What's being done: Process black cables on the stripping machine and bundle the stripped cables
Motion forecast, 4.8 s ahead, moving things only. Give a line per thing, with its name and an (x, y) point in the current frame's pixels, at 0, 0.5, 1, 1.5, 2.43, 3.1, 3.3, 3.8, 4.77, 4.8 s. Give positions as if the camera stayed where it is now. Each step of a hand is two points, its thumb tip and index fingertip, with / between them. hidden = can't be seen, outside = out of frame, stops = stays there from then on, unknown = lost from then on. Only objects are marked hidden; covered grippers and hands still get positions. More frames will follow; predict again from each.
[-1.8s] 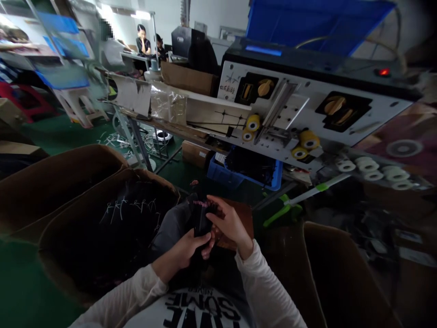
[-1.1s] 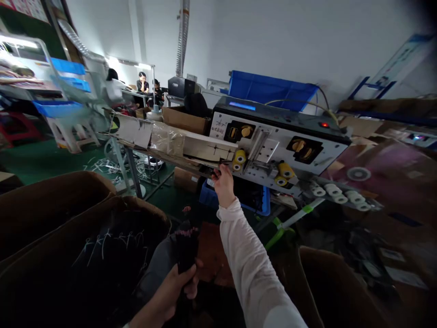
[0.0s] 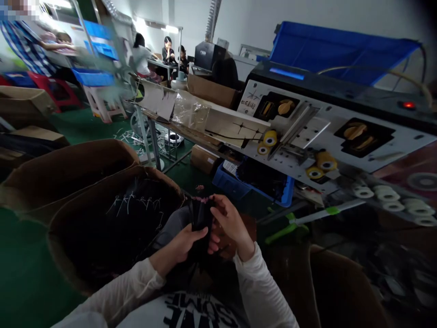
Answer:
bundle of black cables: (201, 223) (204, 227) (224, 249) (254, 265) (249, 263) (224, 238) (214, 230) (200, 225) (198, 210) (197, 209)
left hand: (210, 228)/(211, 229) (214, 235)/(214, 237) (232, 262)/(229, 264) (262, 281)/(255, 281) (258, 278)/(250, 278) (233, 250)/(230, 253) (224, 240)/(222, 244) (210, 234)/(209, 239) (209, 214)/(209, 215) (207, 213)/(208, 214)
right hand: (213, 208)/(211, 197) (214, 216)/(213, 199) (242, 245)/(240, 240) (247, 255)/(243, 254) (248, 255)/(244, 255) (252, 239)/(250, 236) (246, 211)/(241, 207) (256, 158)/(255, 156) (207, 221)/(210, 233) (206, 220)/(209, 233)

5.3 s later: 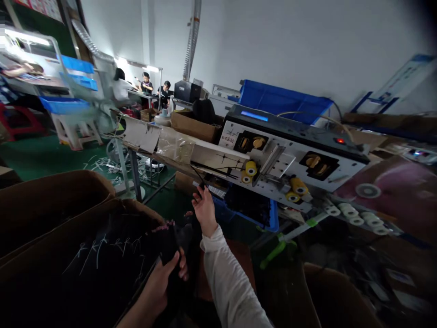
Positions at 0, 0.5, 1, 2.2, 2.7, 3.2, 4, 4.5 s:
bundle of black cables: (168, 252) (168, 246) (170, 256) hidden hidden (212, 219) (204, 266) (191, 257)
left hand: (181, 251)/(183, 254) (180, 248)/(182, 254) (182, 262)/(187, 263) unknown
right hand: (207, 189)/(206, 186) (230, 176)/(228, 178) (231, 174)/(229, 173) unknown

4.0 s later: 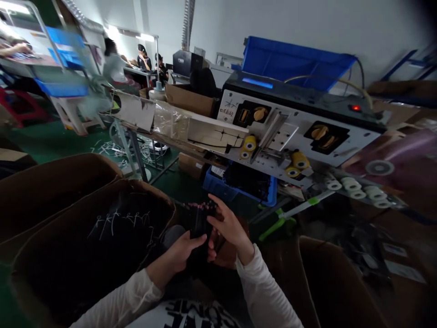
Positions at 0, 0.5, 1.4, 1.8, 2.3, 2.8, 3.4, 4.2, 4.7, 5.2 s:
bundle of black cables: (199, 232) (188, 225) (202, 223) (223, 197) (257, 164) (273, 178) (263, 183) (199, 183) (178, 207) (193, 288)
left hand: (209, 236)/(210, 236) (197, 231)/(200, 230) (215, 229)/(214, 228) (243, 194)/(240, 193) (283, 134)/(291, 137) unknown
right hand: (209, 219)/(210, 196) (230, 153)/(230, 150) (212, 206)/(213, 205) (235, 208)/(235, 188) (216, 209)/(223, 200) (222, 228)/(223, 227) (233, 233)/(233, 231) (236, 234)/(237, 231) (238, 238)/(236, 235) (249, 270)/(246, 276)

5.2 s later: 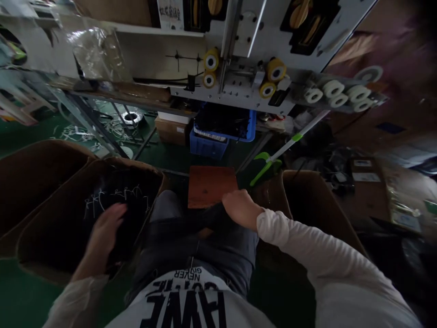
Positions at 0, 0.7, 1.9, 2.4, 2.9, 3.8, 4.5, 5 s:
bundle of black cables: (181, 228) (194, 207) (192, 137) (226, 120) (238, 116) (214, 123) (183, 124) (130, 149)
left hand: (141, 208)/(144, 202) (212, 202)/(207, 206) (213, 115)/(211, 123) outside/(264, 7) (265, 16)/(263, 29) (217, 71)/(217, 75) (189, 85)/(190, 89) (96, 118)/(97, 124)
right hand: (230, 202)/(229, 208) (209, 200)/(203, 166) (170, 179)/(179, 168) (192, 178)/(193, 179) (213, 180)/(213, 185) (218, 182)/(219, 185) unknown

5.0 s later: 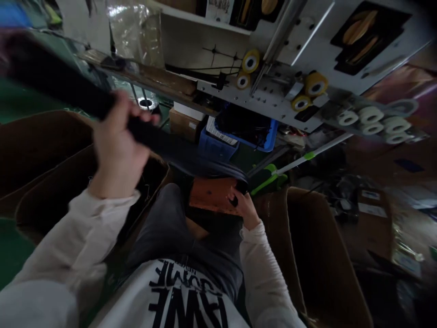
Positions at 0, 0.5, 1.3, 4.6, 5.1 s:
bundle of black cables: (150, 137) (176, 230) (206, 202) hidden hidden
right hand: (231, 188)/(234, 193) (225, 211)/(225, 217) (216, 204)/(213, 172) unknown

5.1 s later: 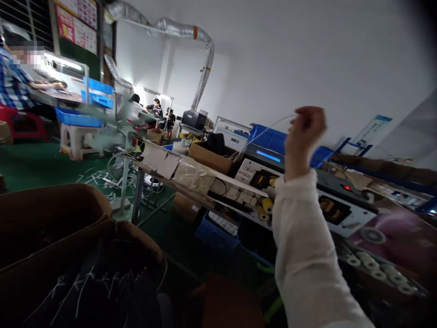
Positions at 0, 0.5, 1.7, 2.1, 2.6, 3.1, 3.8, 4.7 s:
bundle of black cables: hidden hidden outside (187, 321) outside (223, 322) outside outside
thin white tie wire: (273, 126) hidden (176, 320) (200, 307) outside outside outside hidden
right hand: (300, 121)/(292, 115) outside (230, 307)/(219, 308) (245, 301)/(241, 305) (260, 319)/(257, 322) outside/(255, 323) outside outside

